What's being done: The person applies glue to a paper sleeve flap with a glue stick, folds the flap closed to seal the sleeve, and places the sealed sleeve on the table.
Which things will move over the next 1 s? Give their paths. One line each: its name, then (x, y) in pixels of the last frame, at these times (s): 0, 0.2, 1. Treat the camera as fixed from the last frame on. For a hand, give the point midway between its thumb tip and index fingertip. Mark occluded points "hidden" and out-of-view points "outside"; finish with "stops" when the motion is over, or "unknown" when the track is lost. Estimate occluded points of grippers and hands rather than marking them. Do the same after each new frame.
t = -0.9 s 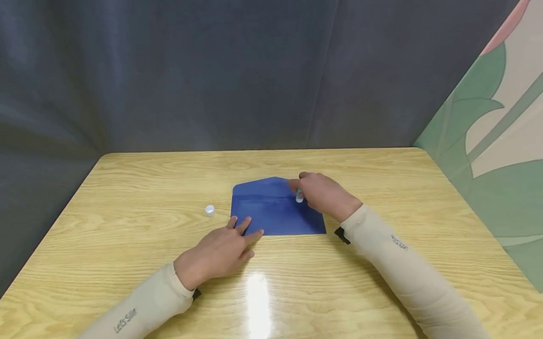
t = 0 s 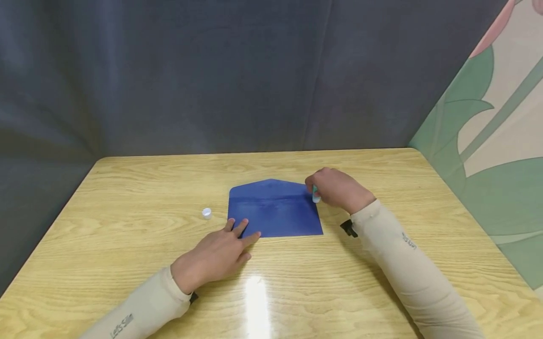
green and white glue stick: (316, 193) (315, 189) (237, 196)
right hand: (322, 194) (321, 193) (241, 199)

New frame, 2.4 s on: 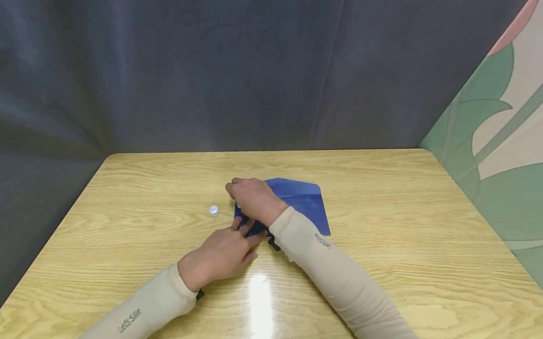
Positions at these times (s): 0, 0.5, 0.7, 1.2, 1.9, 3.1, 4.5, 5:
green and white glue stick: (238, 202) (262, 202) (280, 201) (314, 200) (321, 201) (295, 193) (240, 199) (256, 199)
right hand: (244, 199) (266, 200) (284, 201) (319, 203) (327, 203) (298, 190) (245, 197) (260, 197)

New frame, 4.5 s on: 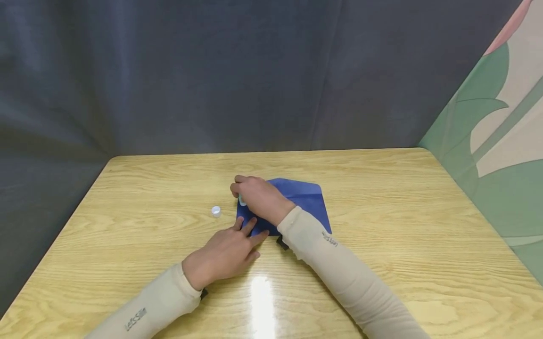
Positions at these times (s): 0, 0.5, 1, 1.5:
green and white glue stick: (242, 199) (257, 199) (301, 197) (322, 199)
right hand: (246, 197) (262, 197) (307, 197) (329, 201)

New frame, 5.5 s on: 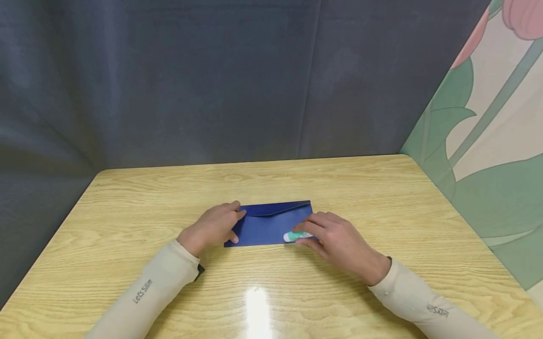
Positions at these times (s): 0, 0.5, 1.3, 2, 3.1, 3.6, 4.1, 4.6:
left hand: (248, 226) (248, 227) (250, 227) (251, 219) (259, 224) (261, 224) (267, 228) (270, 226)

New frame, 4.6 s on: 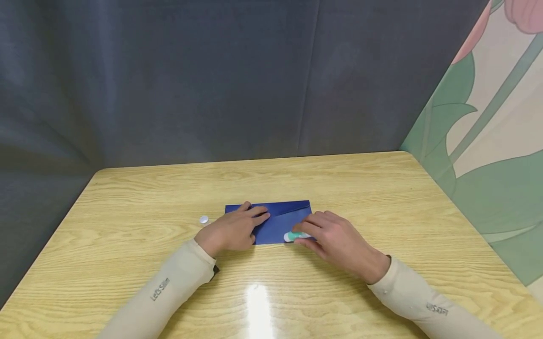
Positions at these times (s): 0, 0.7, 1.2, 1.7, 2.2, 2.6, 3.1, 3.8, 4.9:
left hand: (269, 224) (274, 225) (280, 222) (284, 221) (291, 220) (304, 215) (298, 217) (295, 217) (306, 211)

